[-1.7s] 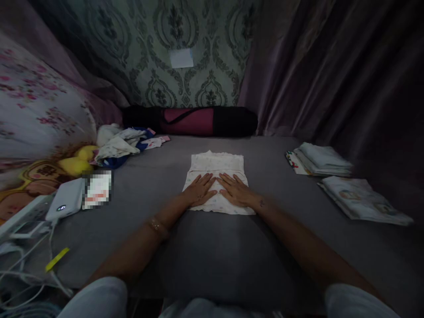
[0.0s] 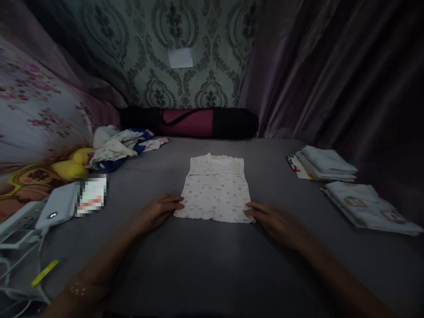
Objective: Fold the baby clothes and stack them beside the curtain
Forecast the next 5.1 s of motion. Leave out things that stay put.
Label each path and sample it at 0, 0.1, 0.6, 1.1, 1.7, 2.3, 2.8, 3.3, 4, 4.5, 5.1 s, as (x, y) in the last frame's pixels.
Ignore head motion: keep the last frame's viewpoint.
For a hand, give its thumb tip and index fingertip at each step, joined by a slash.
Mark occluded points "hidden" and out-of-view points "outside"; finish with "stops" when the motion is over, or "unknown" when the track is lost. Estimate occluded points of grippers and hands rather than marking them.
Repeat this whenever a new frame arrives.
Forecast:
white dotted baby garment: (216, 189) (216, 189) (217, 187) (216, 188) (217, 188) (220, 183) (220, 178) stops
left hand: (174, 209)/(185, 207) (174, 210)/(184, 208) (178, 198)/(184, 197) (180, 205)/(180, 205) (174, 211)/(184, 205) (182, 187)/(189, 188) (191, 169)/(196, 165) (194, 167)/(195, 161) (192, 164)/(189, 164) (190, 182)/(187, 188) (188, 183)/(186, 188)
right hand: (259, 219)/(245, 213) (260, 219)/(246, 214) (256, 208)/(247, 203) (255, 213)/(248, 212) (266, 215)/(254, 209) (263, 194)/(255, 192) (253, 166)/(249, 166) (248, 164)/(246, 165) unknown

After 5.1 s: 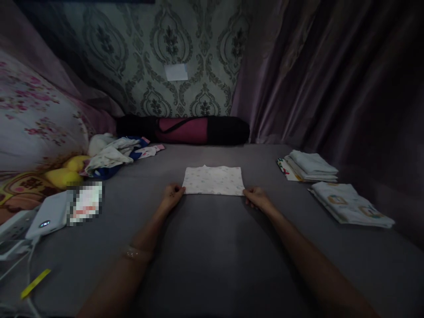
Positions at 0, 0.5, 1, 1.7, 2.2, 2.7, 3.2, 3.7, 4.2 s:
left hand: (184, 188)/(182, 193) (205, 176)/(207, 170) (209, 177)/(206, 170) (203, 176)/(195, 170) (199, 175)/(193, 170) (194, 183)/(190, 177) (191, 183)/(189, 178) (188, 184)/(188, 178) (187, 183)/(188, 177)
right hand: (244, 193)/(245, 199) (224, 177)/(220, 173) (212, 179)/(211, 172) (226, 177)/(229, 170) (230, 177)/(233, 169) (224, 176)/(227, 168) (222, 174)/(225, 166) (212, 178)/(215, 170) (200, 176)/(203, 168)

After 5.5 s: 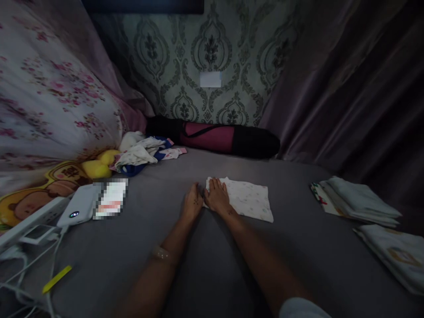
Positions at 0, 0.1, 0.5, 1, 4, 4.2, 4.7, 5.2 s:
white dotted baby garment: (238, 198) (238, 198) (238, 198) (238, 198) (229, 196) stops
left hand: (197, 191)/(199, 183) (196, 190)/(198, 182) (191, 181)/(196, 182) (194, 182)/(198, 181) (250, 207)/(246, 191) (250, 207)/(247, 192) (223, 200)/(222, 195) (210, 189)/(215, 191)
right hand: (206, 189)/(211, 180) (205, 189)/(211, 180) (197, 201)/(199, 187) (205, 195)/(205, 183) (241, 187)/(237, 185) (236, 189)/(233, 188) unknown

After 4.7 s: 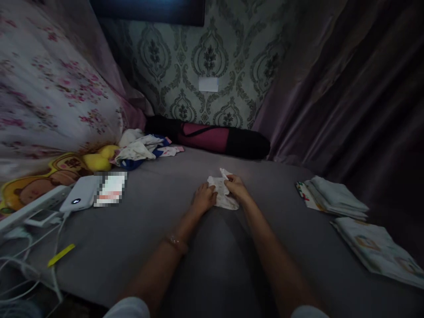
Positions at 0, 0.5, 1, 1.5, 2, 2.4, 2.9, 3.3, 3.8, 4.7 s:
white dotted baby garment: (223, 191) (222, 188) (221, 191) (220, 191) (220, 191) (220, 191) (220, 191) (220, 191) (221, 191) (219, 174)
left hand: (216, 193)/(216, 189) (205, 183)/(209, 186) (210, 191)/(208, 191) (207, 190)/(207, 186) (203, 192)/(208, 186) (199, 188)/(203, 183) (198, 183)/(202, 183) (203, 185)/(204, 187) (212, 188)/(206, 191) (219, 170)/(216, 160)

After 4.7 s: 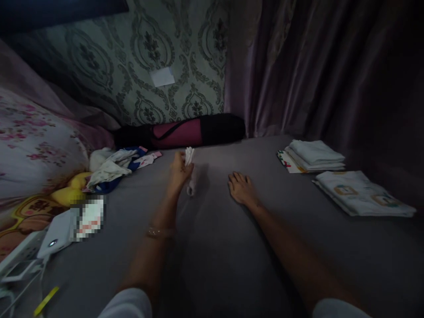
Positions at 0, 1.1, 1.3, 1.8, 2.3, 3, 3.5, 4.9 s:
white dotted baby garment: (190, 170) (209, 183) stops
left hand: (192, 165)/(187, 156) (216, 176)/(218, 173) (218, 177)/(217, 171) (207, 166)/(207, 161) unknown
right hand: (230, 182)/(230, 176) (227, 186)/(223, 178) (227, 186)/(224, 176) (228, 185)/(229, 171) (228, 184)/(229, 173) (231, 184)/(231, 173) (211, 177)/(212, 168) (225, 174)/(229, 178)

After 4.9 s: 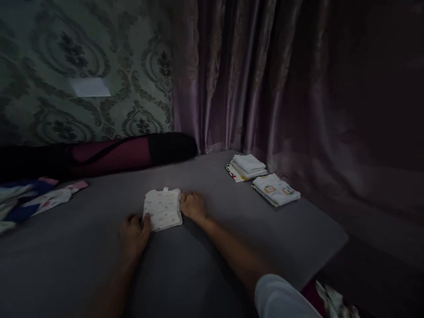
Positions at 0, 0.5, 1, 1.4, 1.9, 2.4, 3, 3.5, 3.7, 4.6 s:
white dotted baby garment: (163, 209) (161, 210) (171, 214) (232, 196) (285, 178) (280, 184) stops
left hand: (148, 215)/(143, 219) (152, 213)/(147, 218) (154, 213)/(153, 219) stops
right hand: (180, 194)/(185, 198) (169, 204)/(175, 197) (176, 205)/(179, 199) (229, 189)/(229, 179) (284, 166)/(282, 159) (281, 180)/(276, 170) (280, 173)/(278, 168) (271, 179)/(270, 176) (271, 176)/(269, 173) (251, 181)/(249, 172)

